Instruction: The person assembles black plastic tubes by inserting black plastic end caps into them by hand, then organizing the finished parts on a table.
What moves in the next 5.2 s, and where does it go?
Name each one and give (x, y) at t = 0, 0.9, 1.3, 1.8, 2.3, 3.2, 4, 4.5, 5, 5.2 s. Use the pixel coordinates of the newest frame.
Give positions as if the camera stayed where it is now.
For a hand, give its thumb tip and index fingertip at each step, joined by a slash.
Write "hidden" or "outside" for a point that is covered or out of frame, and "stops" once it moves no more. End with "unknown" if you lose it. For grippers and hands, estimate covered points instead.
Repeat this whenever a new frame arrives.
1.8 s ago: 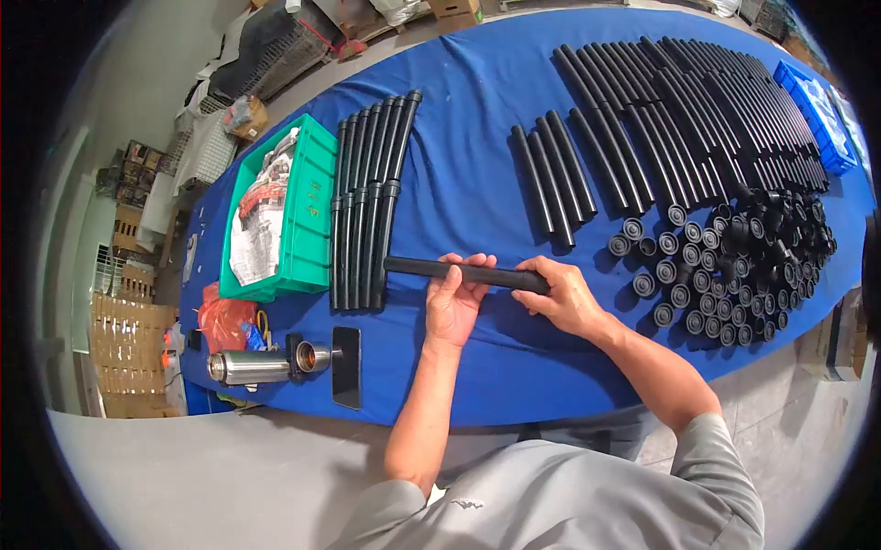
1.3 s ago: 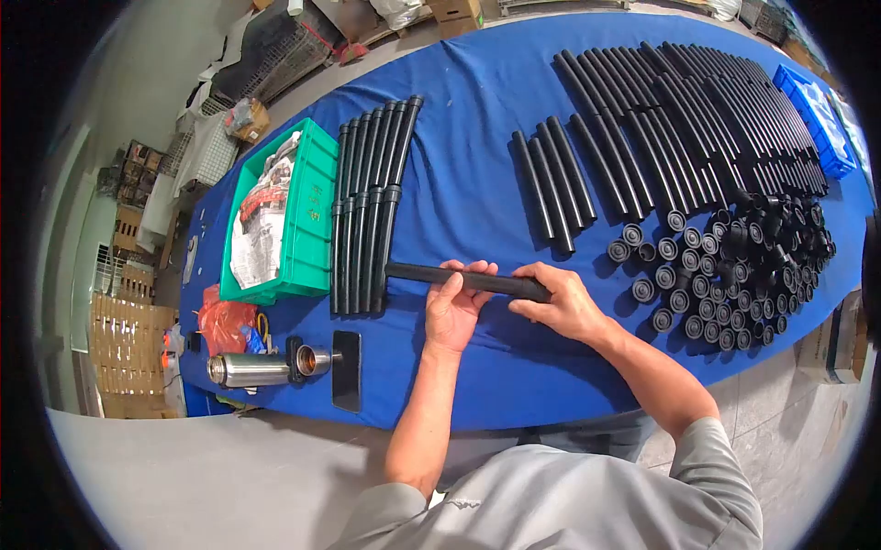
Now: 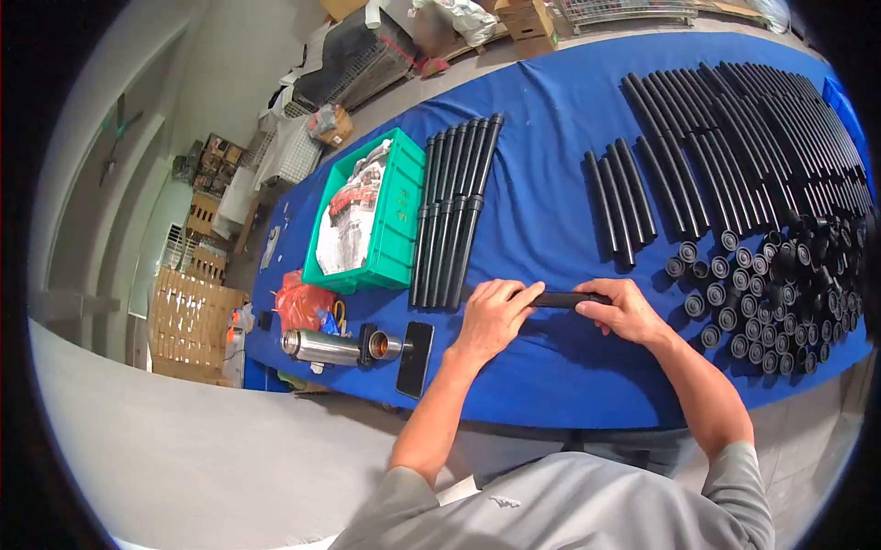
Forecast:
black plastic tube with end cap: (542, 298) (493, 257) (475, 247) stops
round black end cap: (674, 267) (674, 267) (674, 267) (674, 267) hidden hidden (567, 264) (567, 270) stops
round black end cap: (687, 252) (687, 252) (687, 252) (687, 252) hidden hidden hidden (669, 299) stops
left hand: (531, 314)/(540, 285) (493, 276)/(481, 258) (482, 253)/(471, 248) (503, 249)/(484, 226) (678, 289)/(695, 241) (588, 348)/(601, 313) (565, 273)/(571, 245) (656, 310)/(679, 277) (582, 287)/(578, 243) (598, 245)/(604, 211)
right hand: (581, 304)/(576, 295) (578, 313)/(581, 270) (578, 312)/(579, 279) (577, 321)/(578, 311) (572, 333)/(569, 321) (607, 272)/(601, 266) (573, 370)/(570, 367) (559, 384)/(553, 373) stops

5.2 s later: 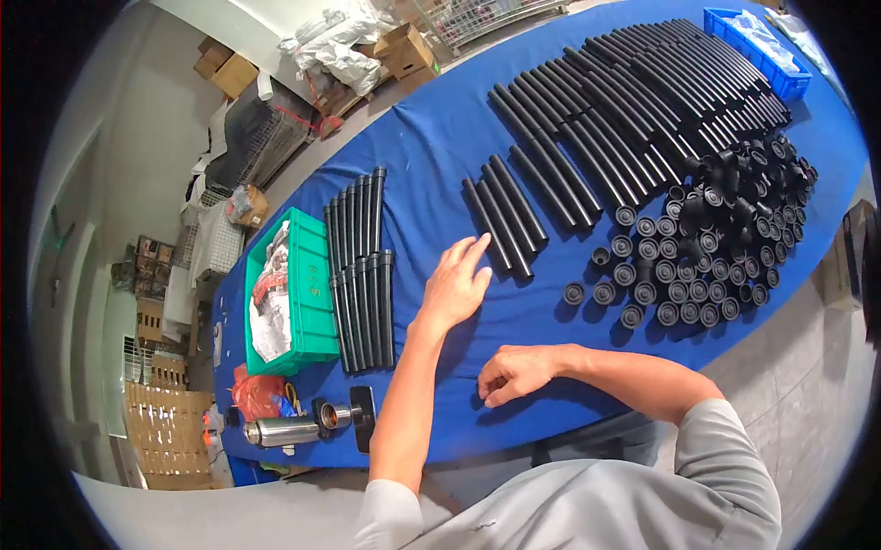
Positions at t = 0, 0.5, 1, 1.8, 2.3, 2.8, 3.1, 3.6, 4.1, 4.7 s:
black plastic tube: (489, 224) (471, 235) (433, 329) (466, 364) (465, 370) (469, 369) (466, 370) (445, 360) (458, 355) (455, 357)
left hand: (487, 270)/(484, 236) (483, 239)/(466, 215) (435, 313)/(433, 318) (462, 378)/(445, 362) (454, 388)/(452, 372) (459, 386)/(453, 369) (467, 392)/(459, 372) (433, 359)/(457, 356) (460, 363)/(444, 348) (479, 393)/(461, 376)
right hand: (488, 405)/(490, 400) (488, 402)/(489, 397) (475, 381)/(465, 354) (481, 377)/(462, 358) (484, 378)/(461, 363) (483, 382)/(458, 367) (482, 376)/(459, 363) (482, 374)/(462, 350) (481, 369)/(454, 346) (479, 366)/(462, 343)

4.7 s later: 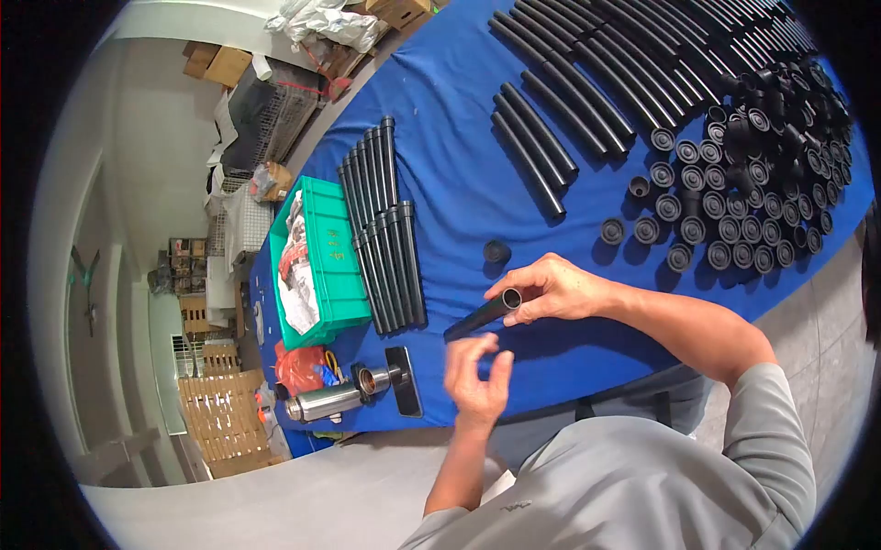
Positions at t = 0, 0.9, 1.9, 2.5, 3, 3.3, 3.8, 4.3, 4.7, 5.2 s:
black plastic tube: (480, 316) (458, 277) (449, 295) (445, 297) (443, 298) (442, 288) (453, 295) (456, 287) stops
round black end cap: (496, 253) (508, 254) (516, 265) (517, 269) (514, 273) (518, 267) (526, 262) (530, 259) stops
left hand: (512, 352)/(490, 334) (473, 275)/(486, 290) (459, 292)/(456, 278) (464, 285)/(465, 274) (466, 285)/(467, 274) (456, 282)/(464, 267) (453, 295)/(456, 274) (456, 286)/(456, 273) stops
right hand: (509, 323)/(489, 298) (523, 275)/(510, 230) (517, 283)/(504, 259) (513, 287)/(504, 261) (513, 290)/(502, 265) (510, 287)/(506, 263) (510, 280)/(509, 265) (513, 280)/(511, 255) stops

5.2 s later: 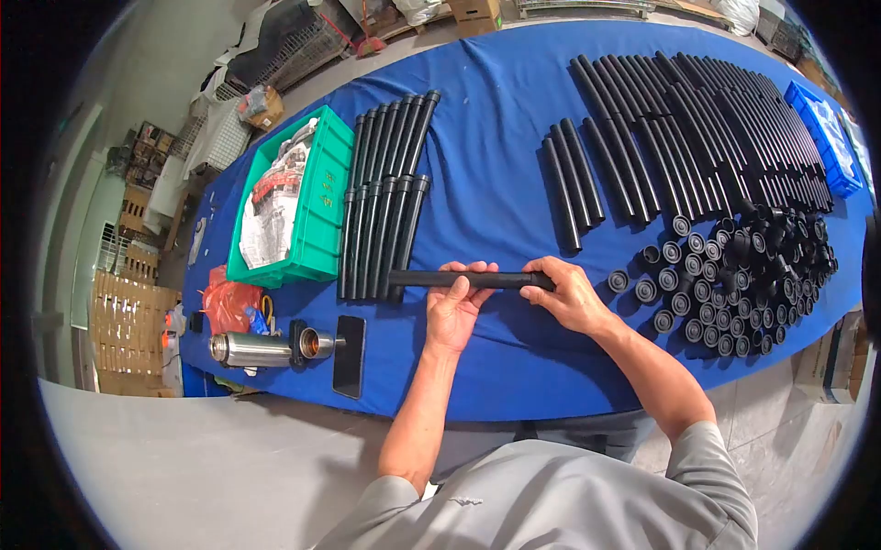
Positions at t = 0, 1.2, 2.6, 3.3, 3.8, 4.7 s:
round black end cap: (544, 280) (540, 287) (539, 292) (540, 296) (536, 298) hidden
right hand: (524, 291)/(527, 272) (519, 294)/(522, 282) (520, 304)/(523, 281) (520, 299)/(521, 294) (516, 308)/(518, 290) (516, 299)/(519, 276)

